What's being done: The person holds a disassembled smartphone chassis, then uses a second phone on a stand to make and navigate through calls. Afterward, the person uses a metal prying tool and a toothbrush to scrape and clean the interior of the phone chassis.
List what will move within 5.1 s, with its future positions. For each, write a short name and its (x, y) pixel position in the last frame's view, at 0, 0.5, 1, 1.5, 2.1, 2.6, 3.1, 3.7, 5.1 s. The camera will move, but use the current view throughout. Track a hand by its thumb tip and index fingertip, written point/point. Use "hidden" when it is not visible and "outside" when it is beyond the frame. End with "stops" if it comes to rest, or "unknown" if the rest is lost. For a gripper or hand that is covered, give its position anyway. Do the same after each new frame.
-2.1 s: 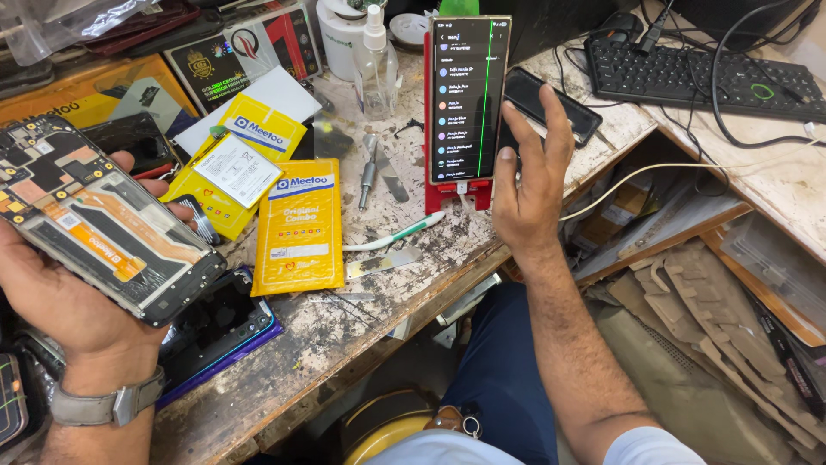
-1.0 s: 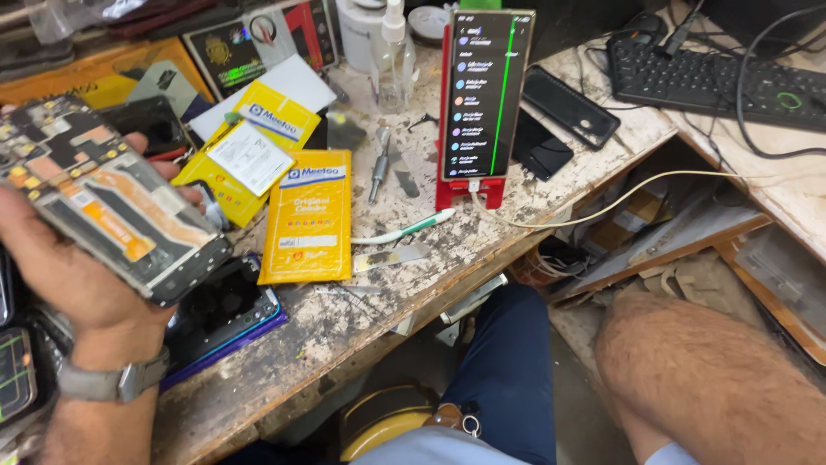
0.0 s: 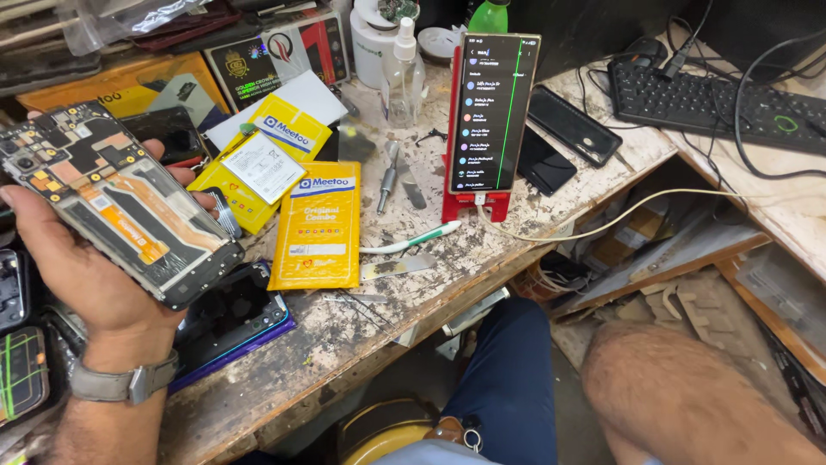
right hand: (510, 264)/(534, 226) (486, 192)/(524, 152) (471, 188)/(514, 138) (471, 194)/(519, 141) (468, 194)/(520, 140) (464, 199)/(503, 146) (468, 208)/(488, 194) (445, 223)/(458, 194) (465, 193)/(487, 157)

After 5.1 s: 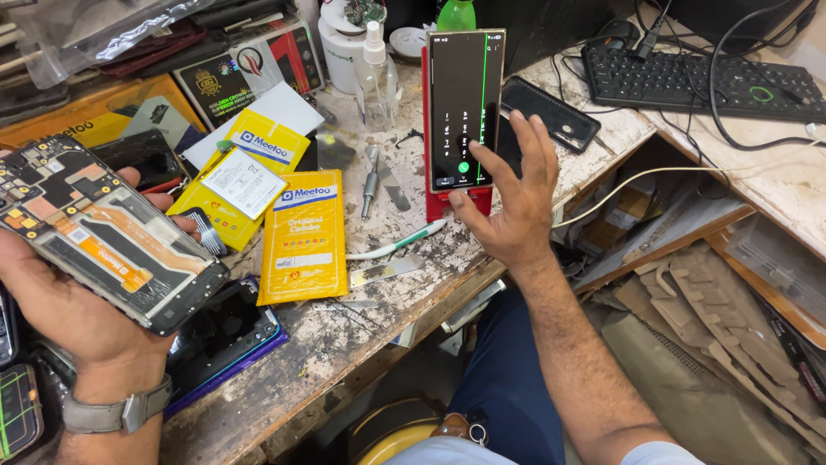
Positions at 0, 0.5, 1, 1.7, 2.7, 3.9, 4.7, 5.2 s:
disassembled smartphone chassis: (107, 235) (104, 232) (104, 229) (101, 225) (106, 228) (105, 230) (144, 228) (150, 228)
left hand: (1, 241)/(103, 187) outside/(98, 181) outside/(109, 185) outside/(99, 176) outside/(114, 187) outside/(108, 179) (25, 218)/(165, 164) (64, 211)/(170, 177)
right hand: (451, 191)/(471, 153) (428, 179)/(447, 129) (444, 186)/(463, 148) (442, 131)/(489, 59) (486, 167)/(528, 112) (448, 215)/(439, 209) (328, 234)/(318, 222) (171, 220)/(120, 184)

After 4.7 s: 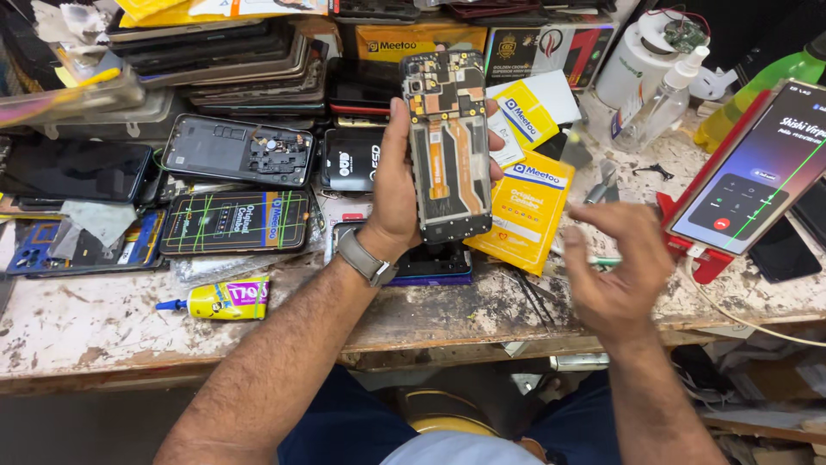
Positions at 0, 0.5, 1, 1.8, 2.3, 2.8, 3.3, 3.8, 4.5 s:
disassembled smartphone chassis: (448, 146) (457, 149) (461, 149) (441, 135) (430, 129) (433, 139) (463, 136) (479, 138) (541, 135)
yellow replacement display panel: hidden hidden hidden hidden hidden hidden hidden (467, 143) (449, 150)
left hand: (392, 100)/(490, 103) (406, 106)/(485, 115) (413, 104)/(480, 105) (389, 97)/(474, 92) (382, 100)/(452, 87) (386, 113)/(449, 101) (436, 115)/(473, 117) (461, 128)/(480, 117) (434, 132)/(473, 127)
right hand: (572, 226)/(578, 212) (480, 150)/(477, 106) (471, 178)/(476, 173) (444, 216)/(452, 188) (424, 232)/(445, 172) (446, 226)/(452, 179) (474, 223)/(482, 167) (501, 221)/(501, 186) (587, 190)/(563, 163)

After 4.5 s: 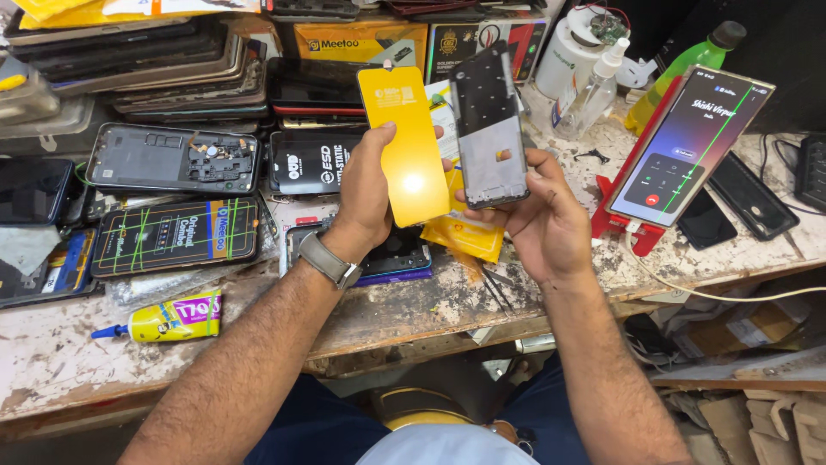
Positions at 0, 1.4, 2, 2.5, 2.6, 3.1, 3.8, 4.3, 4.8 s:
disassembled smartphone chassis: (489, 127) (589, 207) (440, 288) (402, 298) (405, 300) (410, 317) (419, 324) (406, 331) (405, 330)
yellow replacement display panel: (404, 146) (480, 158) (456, 149) stops
black metal tweezers (prying tool): (496, 288) (496, 288) (496, 288) (485, 266) (483, 262) (507, 275) (499, 263) (516, 260) (479, 275)
green and white toothbrush: (553, 235) (553, 235) (553, 235) (553, 235) (553, 235) (553, 235) (553, 235) (553, 235) (530, 235)
left hand: (388, 128)/(425, 123) (465, 123)/(473, 121) (351, 240)/(402, 193) (321, 258)/(390, 216) (323, 257)/(391, 216) (343, 263)/(425, 251) (364, 266)/(436, 268) (347, 274)/(428, 265) (346, 270)/(429, 264)
right hand: (534, 176)/(511, 153) (647, 287)/(613, 250) (517, 304)/(489, 294) (487, 277)/(502, 265) (491, 273)/(504, 265) (541, 295)/(529, 277) (455, 262)/(461, 252) (529, 286)/(514, 246) (526, 249)/(526, 230)

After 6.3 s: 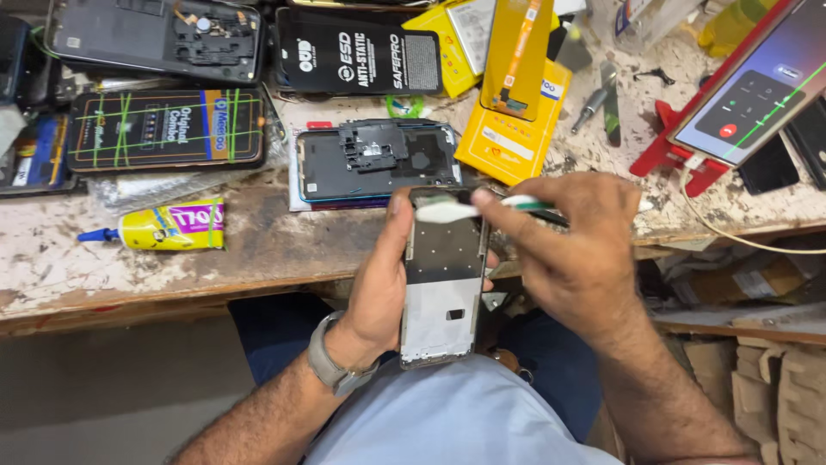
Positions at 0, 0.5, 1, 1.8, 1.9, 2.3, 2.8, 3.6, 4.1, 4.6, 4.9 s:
disassembled smartphone chassis: (444, 279) (445, 281) (442, 276) (428, 282) (450, 279) (430, 262) (433, 265) (445, 269) stops
black metal tweezers (prying tool): (532, 218) (532, 218) (532, 218) (532, 218) (532, 218) (532, 218) (537, 219) (587, 201) (572, 211) stops
green and white toothbrush: (523, 204) (518, 211) (583, 214) (553, 214) (518, 218) (571, 142) (569, 150) stops
left hand: (392, 200)/(473, 208) (393, 205)/(466, 204) (389, 199)/(473, 210) (383, 205)/(464, 206) (386, 202)/(462, 200) (370, 182)/(462, 186) (378, 187)/(467, 198) (395, 194)/(471, 207) (394, 195)/(460, 196) stops
right hand: (529, 235)/(488, 208) (516, 249)/(485, 213) (563, 225)/(546, 193) (534, 226)/(511, 188) (509, 250)/(484, 214) (569, 150)/(550, 127) (546, 235)/(555, 209) (530, 196)/(568, 189) (513, 202)/(552, 193) stops

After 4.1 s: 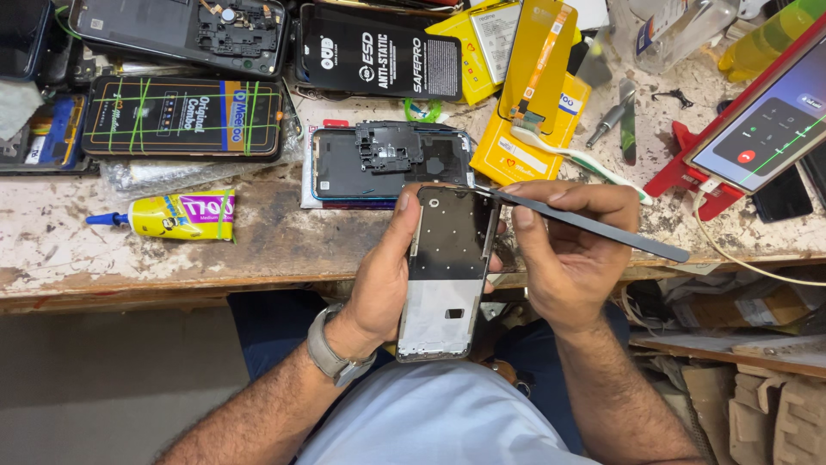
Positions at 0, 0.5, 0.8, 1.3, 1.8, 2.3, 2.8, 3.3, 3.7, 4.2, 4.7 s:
disassembled smartphone chassis: (448, 274) (446, 276) (447, 275) (451, 276) (449, 275) (441, 280) (440, 281) (435, 291) (421, 289) stops
black metal tweezers (prying tool): (587, 223) (579, 227) (581, 225) (584, 222) (580, 221) (600, 169) (544, 203) stops
green and white toothbrush: (581, 160) (581, 160) (581, 160) (581, 160) (581, 160) (581, 160) (596, 152) (664, 140) outside outside hidden
left hand: (403, 196)/(470, 200) (400, 196)/(470, 197) (401, 196)/(468, 197) (406, 197)/(471, 199) (405, 195)/(477, 201) (395, 200)/(472, 201) (393, 204)/(475, 211) (387, 213)/(466, 222) (369, 212)/(450, 220) (368, 199)/(460, 216) (368, 201)/(466, 226)
right hand: (523, 210)/(565, 202) (515, 210)/(555, 199) (519, 209)/(558, 202) (517, 208)/(559, 197) (514, 206)/(558, 196) (582, 187)/(590, 162) (583, 176)/(590, 155) (624, 146)/(633, 100) outside outside outside

